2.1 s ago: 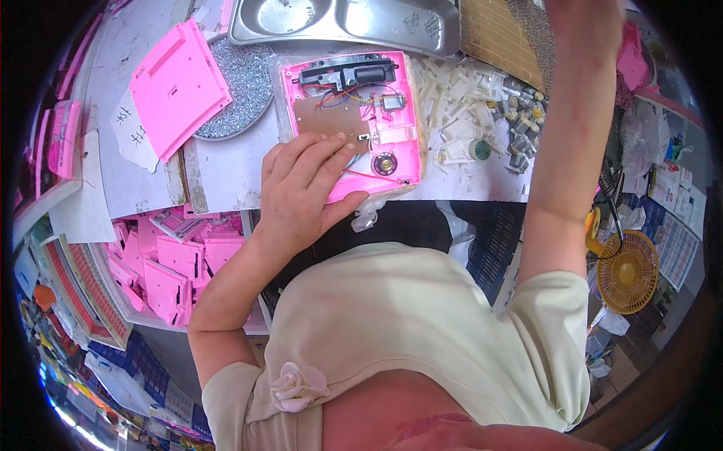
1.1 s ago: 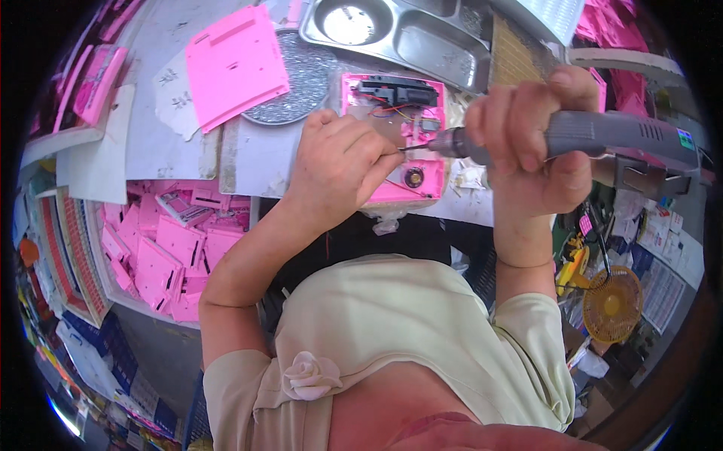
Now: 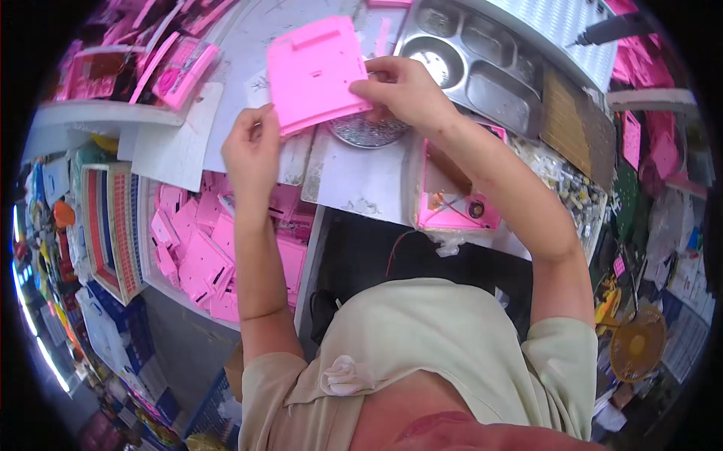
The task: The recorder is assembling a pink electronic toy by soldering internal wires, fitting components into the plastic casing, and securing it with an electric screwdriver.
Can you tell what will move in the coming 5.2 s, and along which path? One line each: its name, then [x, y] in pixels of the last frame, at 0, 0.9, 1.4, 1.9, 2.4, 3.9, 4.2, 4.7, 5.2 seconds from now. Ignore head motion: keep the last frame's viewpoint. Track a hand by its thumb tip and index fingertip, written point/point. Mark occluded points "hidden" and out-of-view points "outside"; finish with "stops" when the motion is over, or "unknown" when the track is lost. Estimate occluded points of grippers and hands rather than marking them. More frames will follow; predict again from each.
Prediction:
pink plastic back cover: [317, 73] [475, 183] [457, 191] [450, 210] [461, 212] [477, 164] [477, 149] [464, 168] [462, 170]
left hand: [272, 113]/[275, 116] [394, 172]/[389, 183] [385, 185]/[392, 181] [357, 179]/[354, 189] [372, 178]/[368, 183] [430, 177]/[423, 170] [430, 152]/[422, 146] [416, 175]/[407, 168] [408, 175]/[399, 175]
right hand: [349, 89]/[356, 73] [503, 236]/[504, 202] [493, 249]/[495, 213] [489, 257]/[497, 219] [499, 254]/[498, 216] [504, 218]/[508, 186] [499, 202]/[511, 163] [486, 215]/[496, 177] [482, 216]/[491, 176]

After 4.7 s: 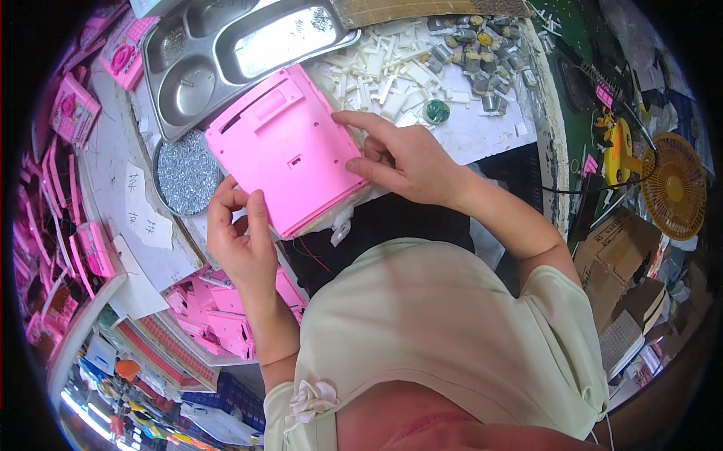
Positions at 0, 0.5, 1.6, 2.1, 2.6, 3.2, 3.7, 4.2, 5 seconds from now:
pink plastic back cover: [285, 149] [281, 156] [285, 151] [280, 154] [277, 160] [272, 159] [278, 161] stops
gray electric screwdriver: hidden hidden hidden hidden hidden [335, 189] [272, 142] [495, 164] [509, 184]
left hand: [255, 194]/[247, 192] [246, 204]/[242, 208] [300, 205]/[290, 205] [305, 201]/[294, 201] [297, 199]/[290, 197] [316, 195]/[307, 190] [196, 169]/[186, 168] [183, 166]/[177, 172] [288, 195]/[277, 194]
right hand: [355, 169]/[337, 118] [348, 176]/[329, 122] [320, 98]/[336, 97] [320, 64]/[327, 60] unknown

